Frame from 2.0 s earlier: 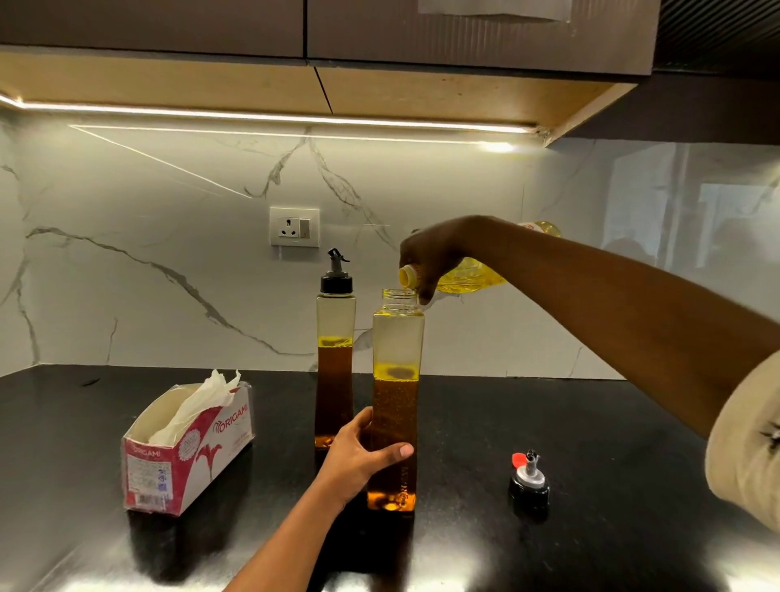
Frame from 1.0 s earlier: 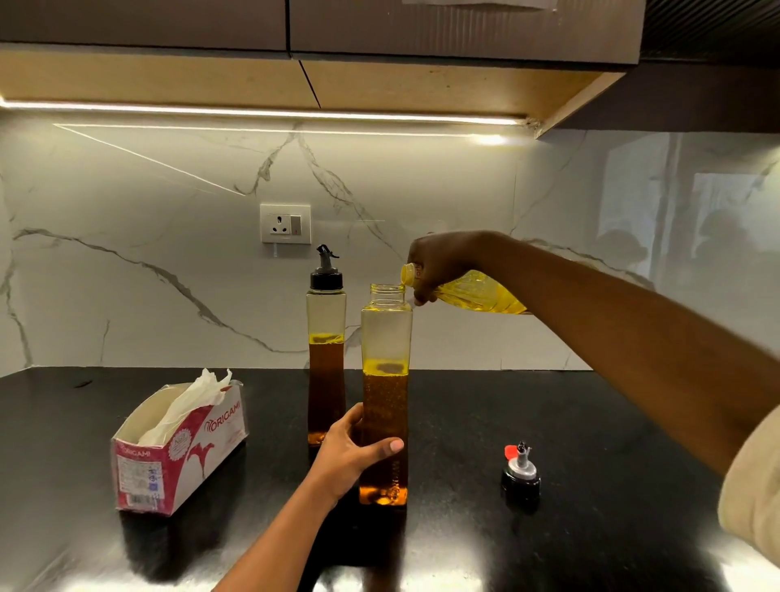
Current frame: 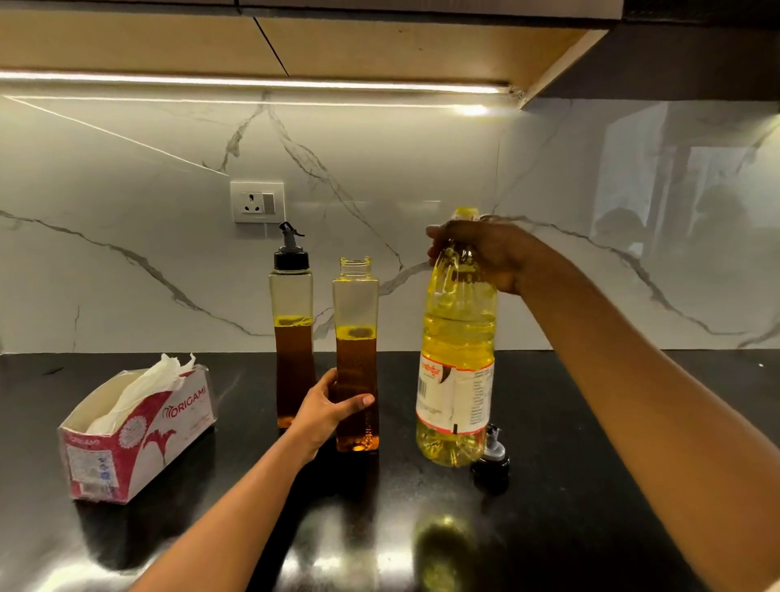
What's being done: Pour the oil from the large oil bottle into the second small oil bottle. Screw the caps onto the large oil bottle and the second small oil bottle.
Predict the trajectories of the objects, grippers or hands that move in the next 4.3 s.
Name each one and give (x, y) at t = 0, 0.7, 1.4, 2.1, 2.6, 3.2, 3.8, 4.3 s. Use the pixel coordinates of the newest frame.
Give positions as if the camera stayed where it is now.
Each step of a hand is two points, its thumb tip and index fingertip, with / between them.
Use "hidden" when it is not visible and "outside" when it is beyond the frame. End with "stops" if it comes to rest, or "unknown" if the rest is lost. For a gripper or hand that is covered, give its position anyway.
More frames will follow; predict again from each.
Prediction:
large plastic oil bottle: (457, 348) (429, 393) (402, 395) (391, 392) stops
red bottle cap: (482, 434) (482, 434) (482, 434) (482, 434) (444, 339) (384, 264) (391, 268) (382, 265)
left hand: (378, 399)/(358, 371) (372, 417)/(346, 385) (421, 469)/(385, 388) (412, 470)/(381, 396) (407, 475)/(380, 401) stops
right hand: (427, 234)/(431, 244) (392, 289)/(395, 300) (376, 287)/(380, 292) (464, 422)/(493, 416) (437, 322)/(430, 320) (396, 267)/(380, 256) (349, 265)/(372, 262) (358, 267)/(382, 269)

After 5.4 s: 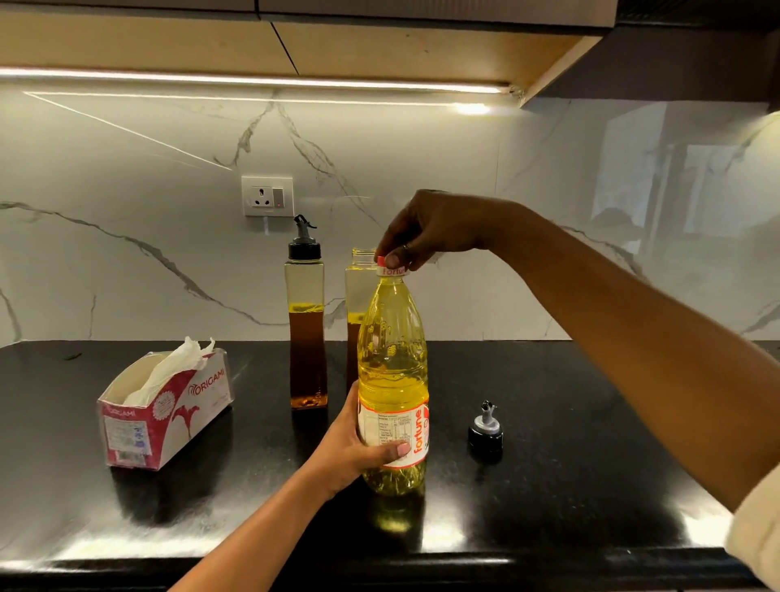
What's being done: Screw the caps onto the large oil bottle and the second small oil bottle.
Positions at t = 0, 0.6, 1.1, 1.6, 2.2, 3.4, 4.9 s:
large plastic oil bottle: (392, 378) (405, 381) (409, 375) (453, 307) (444, 324) (428, 316) (428, 316)
red bottle cap: (386, 260) (446, 245) stops
black pour spout cap: (485, 433) (485, 433) (485, 433) (485, 433) (485, 433) (383, 224) (374, 242)
slim square oil dispenser bottle: (353, 332) (353, 332) (353, 332) (367, 338) (368, 337) (368, 344) (372, 343)
left hand: (416, 454)/(390, 386) (414, 453)/(385, 373) (361, 379)/(331, 349) (384, 376)/(355, 353) (384, 377)/(360, 354) (377, 388)/(368, 366) (379, 389)/(368, 365)
right hand: (389, 261)/(377, 255) (415, 390)/(428, 339) (395, 456)/(414, 387) (434, 356)/(459, 327) (425, 377)/(458, 327) (380, 236)/(376, 220) (395, 203)/(364, 248)

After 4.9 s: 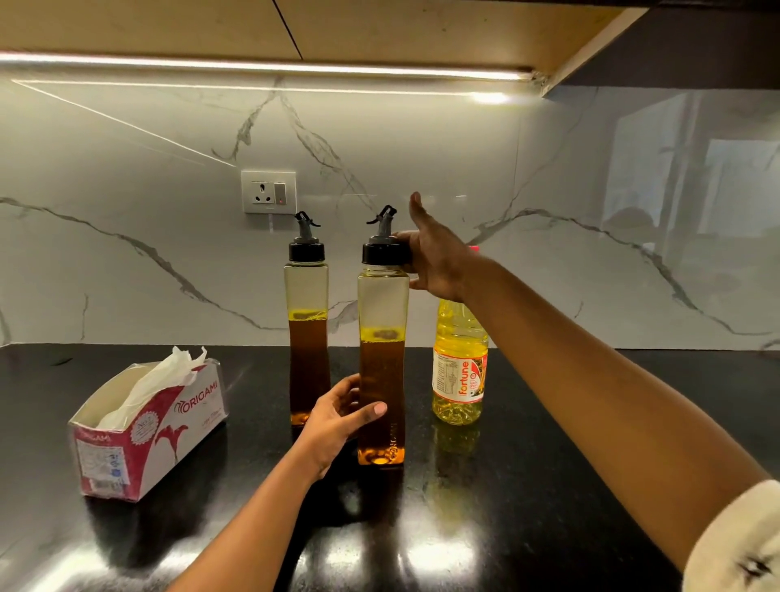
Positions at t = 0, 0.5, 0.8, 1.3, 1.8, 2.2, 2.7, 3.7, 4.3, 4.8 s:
left hand: (390, 412)/(377, 379) (391, 413)/(378, 381) (390, 413)/(377, 380) (390, 411)/(377, 381) (391, 411)/(378, 380) (387, 412)/(376, 380) (387, 411)/(375, 381) (399, 408)/(379, 378) (399, 409)/(377, 376) (305, 388)/(270, 349)
right hand: (410, 198)/(373, 249) (436, 193)/(392, 241) (460, 202)/(406, 249) (427, 206)/(388, 245) (414, 207)/(380, 252) (410, 228)/(399, 230) (348, 257)/(365, 248) (351, 251)/(378, 248) (353, 253)/(376, 247) (378, 442)/(392, 386)

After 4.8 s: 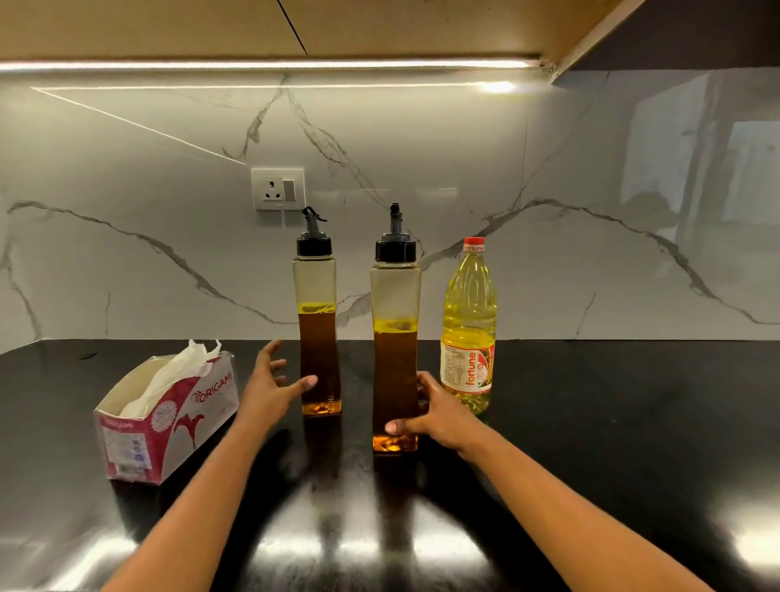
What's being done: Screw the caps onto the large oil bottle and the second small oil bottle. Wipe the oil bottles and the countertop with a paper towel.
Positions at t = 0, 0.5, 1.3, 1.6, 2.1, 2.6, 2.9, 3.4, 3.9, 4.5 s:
slim square oil dispenser bottle: (395, 350) (382, 332) (380, 314) stops
slim square oil dispenser bottle: (317, 330) (320, 328) (244, 319) stops
white paper towel: (172, 376) (172, 376) (172, 376) (172, 376) (141, 370) (124, 357) (117, 342) (102, 338) (130, 342) (116, 347)
left hand: (314, 379)/(280, 341) (326, 395)/(310, 357) (180, 414)/(86, 379) (164, 419)/(102, 394) (154, 425)/(91, 398) (149, 414)/(80, 395) (153, 414)/(79, 396) (150, 414)/(52, 383) (73, 288)/(35, 266) (90, 302)/(90, 307)
right hand: (385, 431)/(400, 377) (373, 398)/(389, 364) (226, 366)/(228, 356) (190, 365)/(159, 344) (144, 320)/(139, 315) (135, 292)/(130, 296) (135, 281)/(136, 280) (125, 274)/(134, 280) (120, 287)/(132, 279) (141, 314)/(143, 299)

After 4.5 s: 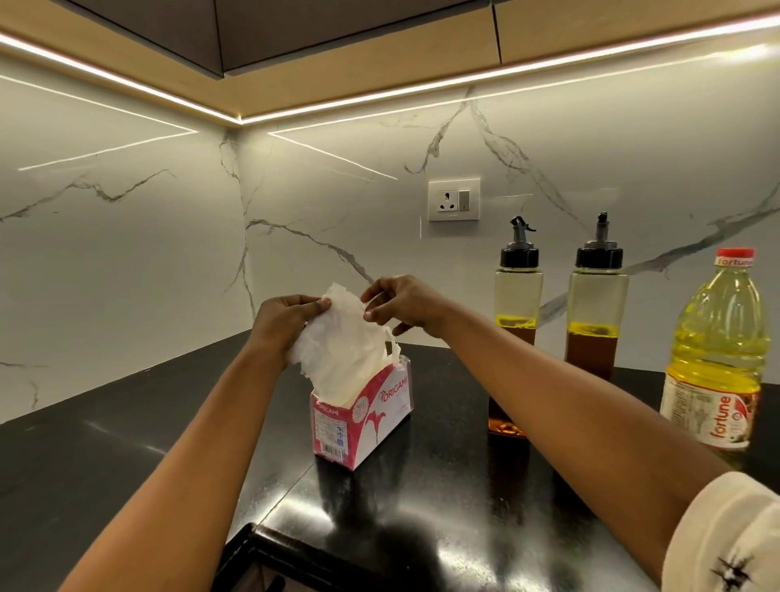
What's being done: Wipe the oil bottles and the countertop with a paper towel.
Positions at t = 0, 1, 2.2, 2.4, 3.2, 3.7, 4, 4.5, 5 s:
slim square oil dispenser bottle: (516, 330) (516, 330) (516, 330) (516, 330) (508, 341) (515, 373) stops
white paper towel: (342, 343) (348, 319) (519, 386) (547, 392) (574, 397) (571, 314) (542, 475) (544, 470) (550, 464)
left hand: (331, 303)/(329, 307) (289, 295)/(282, 289) (461, 319)/(507, 326) (496, 323)/(525, 335) (540, 264)/(529, 251) (547, 267)/(543, 250) (562, 263)/(548, 247) (566, 262)/(550, 248) (570, 264)/(555, 251)
right hand: (365, 317)/(363, 303) (424, 293)/(414, 285) (515, 376)/(509, 335) (552, 378)/(552, 355) (606, 380)/(598, 365) (584, 310)/(583, 277) (563, 409)/(536, 428) (563, 404)/(538, 444) (499, 463)/(529, 413)

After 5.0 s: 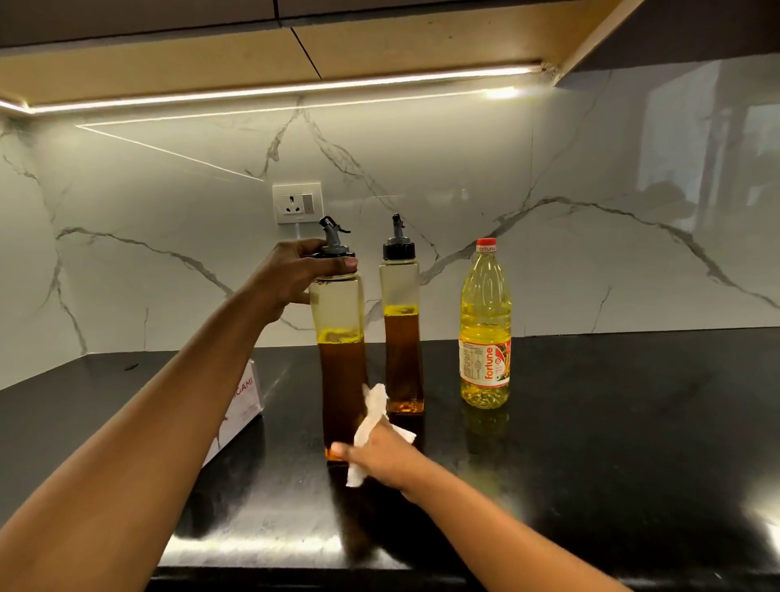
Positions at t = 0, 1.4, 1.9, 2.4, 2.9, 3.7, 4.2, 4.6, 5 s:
white paper towel: (372, 427) (363, 340) (375, 377) (369, 404) (379, 432) (376, 380) (365, 400) (371, 377) (362, 319)
left hand: (355, 258)/(350, 248) (336, 258)/(337, 245) (336, 258)/(338, 246) (352, 247)/(336, 246) (340, 260)/(339, 247) (332, 260)/(335, 247) (350, 248)/(342, 252) (340, 251)/(333, 249) (339, 253)/(331, 250)
right hand: (322, 435)/(355, 388) (361, 311)/(360, 310) (319, 374)/(363, 344) (322, 423)/(365, 398) (373, 377)/(368, 388) (353, 341)/(354, 343) (316, 415)/(358, 390) (373, 326)/(359, 337) (381, 265)/(348, 289)

